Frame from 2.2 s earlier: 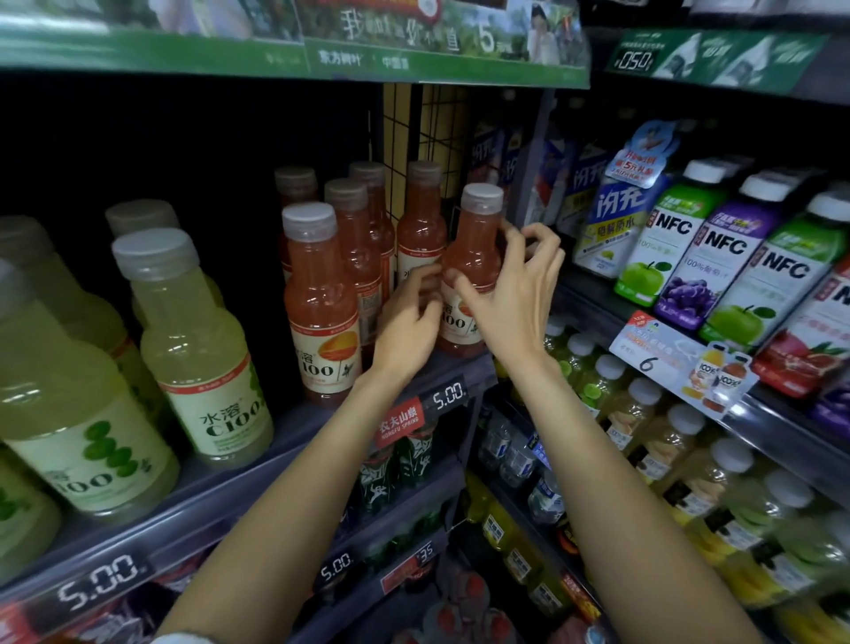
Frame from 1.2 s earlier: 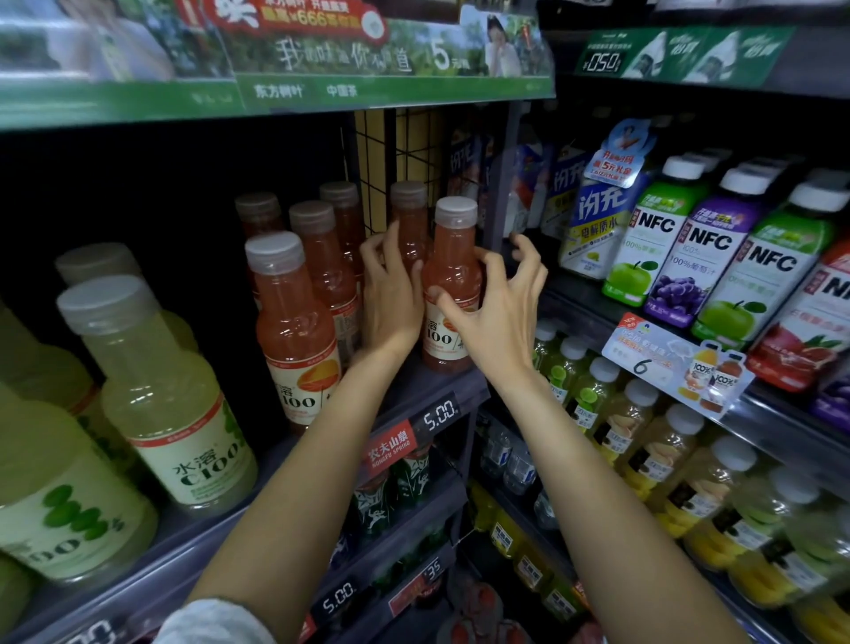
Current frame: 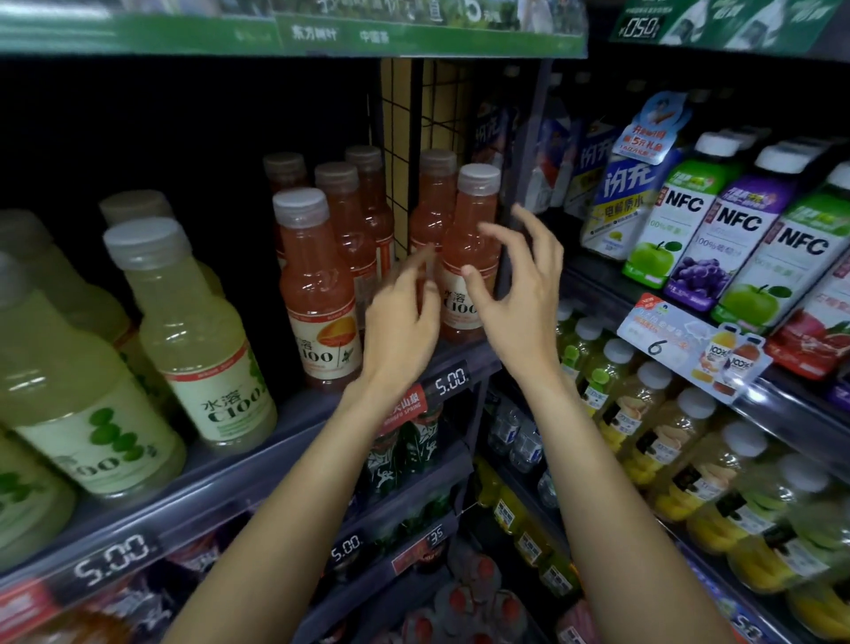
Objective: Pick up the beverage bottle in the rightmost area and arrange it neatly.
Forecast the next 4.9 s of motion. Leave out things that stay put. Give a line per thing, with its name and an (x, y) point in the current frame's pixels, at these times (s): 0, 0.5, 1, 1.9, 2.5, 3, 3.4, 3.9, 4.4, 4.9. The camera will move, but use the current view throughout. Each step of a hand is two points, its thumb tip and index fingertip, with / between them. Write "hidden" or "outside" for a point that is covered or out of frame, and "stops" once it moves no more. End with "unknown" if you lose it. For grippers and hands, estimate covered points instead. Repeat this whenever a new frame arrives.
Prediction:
red C100 juice bottle: (319, 291) (317, 281) (399, 274) (414, 269) stops
red C100 juice bottle: (349, 246) (349, 246) (349, 246) (344, 249) (323, 259) (290, 264) (247, 269) stops
red C100 juice bottle: (375, 219) (375, 219) (375, 219) (375, 219) (375, 219) (375, 219) (375, 219) (369, 224) (350, 247) (354, 249)
left hand: (426, 278)/(428, 239) (335, 306)/(291, 264) (353, 295)/(345, 273) (369, 268)/(310, 226) (359, 265)/(295, 228) (327, 274)/(253, 233) (369, 265)/(355, 235) (391, 251)/(338, 199) (371, 283)/(310, 229) (379, 235)/(325, 206)
right hand: (470, 265)/(485, 228) (345, 332)/(351, 275) (374, 298)/(423, 251) (391, 295)/(444, 219) (391, 295)/(444, 221) (390, 294)/(443, 220) (393, 293)/(444, 222) (391, 296)/(442, 222) (390, 297)/(441, 233) (392, 298)/(442, 232)

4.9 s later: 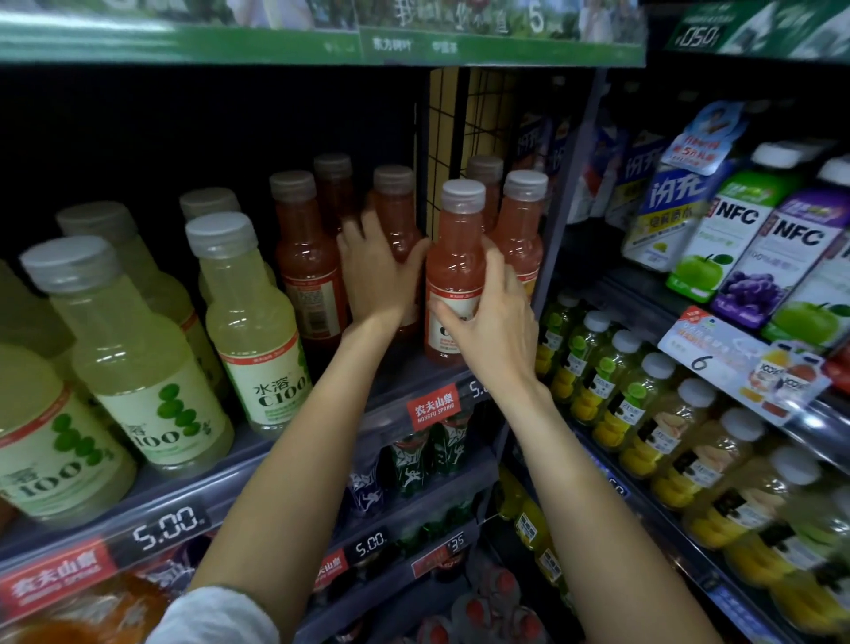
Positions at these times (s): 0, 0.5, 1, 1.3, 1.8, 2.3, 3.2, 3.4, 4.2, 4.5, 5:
red C100 juice bottle: (308, 263) (308, 263) (308, 263) (308, 263) (298, 262) (353, 311) (463, 346) (467, 344) (374, 297) (372, 296) (382, 292)
red C100 juice bottle: (397, 250) (417, 247) (416, 245) (419, 239) stops
red C100 juice bottle: (339, 219) (339, 219) (339, 219) (339, 219) (339, 219) (339, 219) (344, 227) (349, 247) (345, 255) stops
left hand: (422, 237)/(372, 208) (429, 238)/(414, 203) (413, 236)/(397, 209) (401, 265)/(385, 231) (278, 313)/(193, 251) (304, 349)/(296, 315) (370, 243)/(311, 190) (376, 261)/(319, 218) (407, 260)/(352, 227) (406, 259)/(331, 208) (365, 248)/(336, 212)
right hand: (433, 298)/(485, 236) (426, 330)/(491, 278) (421, 336)/(481, 290) (430, 335)/(480, 292) (293, 291)/(333, 226) (333, 337)/(397, 278) (416, 373)/(488, 324) (413, 366)/(490, 317) (412, 312)/(402, 253) (427, 303)/(413, 265) (384, 339)/(422, 268)

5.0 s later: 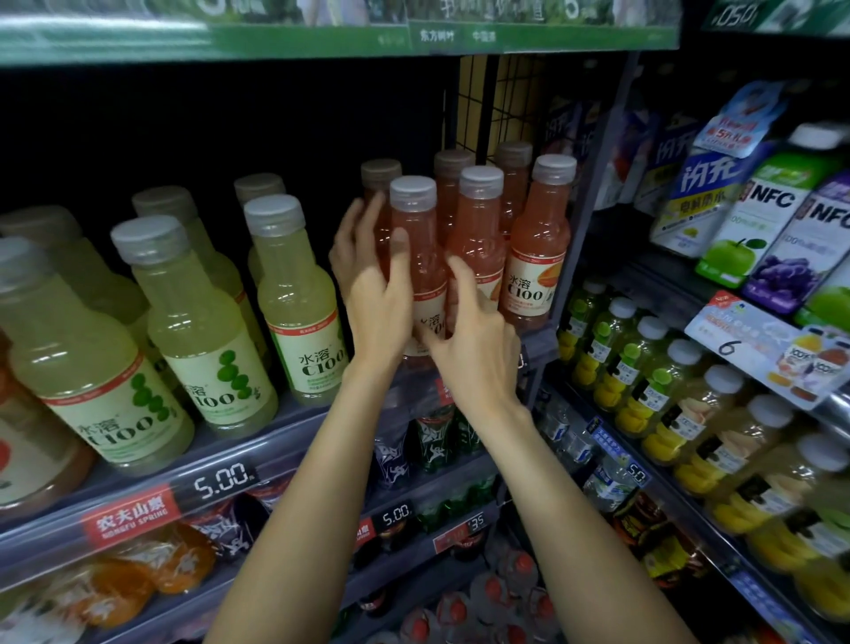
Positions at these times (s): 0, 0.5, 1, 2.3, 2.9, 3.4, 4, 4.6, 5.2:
red C100 juice bottle: (475, 252) (475, 252) (475, 252) (474, 259) (490, 256) (500, 251) stops
red C100 juice bottle: (417, 268) (410, 270) (402, 270) (414, 271) (435, 267) (444, 269) stops
red C100 juice bottle: (380, 236) (376, 233) (369, 233) (379, 241) (404, 236) stops
green C100 juice bottle: (93, 361) (93, 361) (93, 361) (93, 361) (93, 361) (93, 361) (101, 359) (112, 353) (129, 345)
left hand: (400, 229)/(373, 196) (440, 228)/(404, 207) (426, 225)/(403, 210) (376, 235)/(359, 231) (399, 232)/(392, 227) (275, 428)/(272, 376) outside (42, 345)/(49, 298) (102, 344)/(82, 299)
right hand: (416, 316)/(453, 249) (404, 335)/(441, 297) (400, 335)/(437, 292) (424, 283)/(414, 233) (453, 288)/(444, 237) (419, 388)/(399, 363) (233, 343)/(247, 293) (257, 334)/(303, 281) (271, 341)/(326, 277)

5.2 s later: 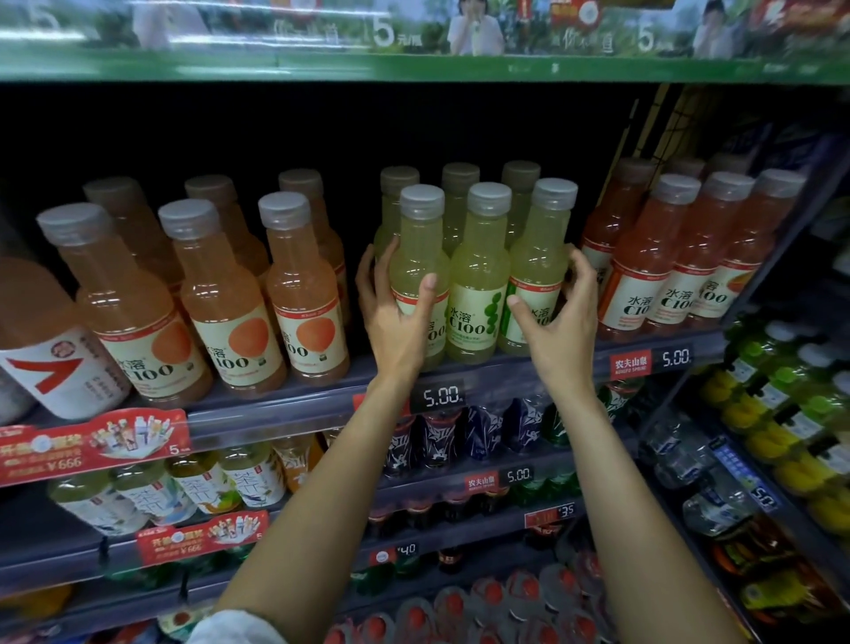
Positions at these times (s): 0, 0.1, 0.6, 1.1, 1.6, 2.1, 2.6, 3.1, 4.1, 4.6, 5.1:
orange C100 grapefruit bottle: (304, 291) (304, 291) (304, 291) (304, 291) (304, 291) (312, 289) (316, 288) stops
orange C100 grapefruit bottle: (226, 300) (226, 300) (226, 300) (226, 300) (226, 300) (226, 297) (231, 298) (243, 297) stops
orange C100 grapefruit bottle: (127, 309) (127, 309) (127, 309) (127, 309) (127, 309) (154, 302) (150, 302) (165, 299) stops
white-label vitamin water bottle: (46, 343) (46, 343) (46, 343) (46, 343) (46, 343) (46, 343) (46, 343) (46, 343) (46, 343) (46, 343) (44, 324)
left hand: (430, 271)/(395, 239) (430, 270)/(396, 238) (433, 271)/(403, 239) (368, 368)/(356, 330) (145, 322)/(23, 257) (196, 332)/(118, 275) (222, 340)/(119, 254) (235, 338)/(139, 259) outside outside outside
right hand: (512, 294)/(566, 250) (511, 295)/(568, 249) (519, 297)/(573, 248) (450, 340)/(454, 297) (256, 342)/(282, 295) (263, 324)/(315, 276) (271, 327)/(318, 273) (294, 330)/(334, 268) (179, 371)/(181, 342) outside/(20, 270) outside/(39, 267)

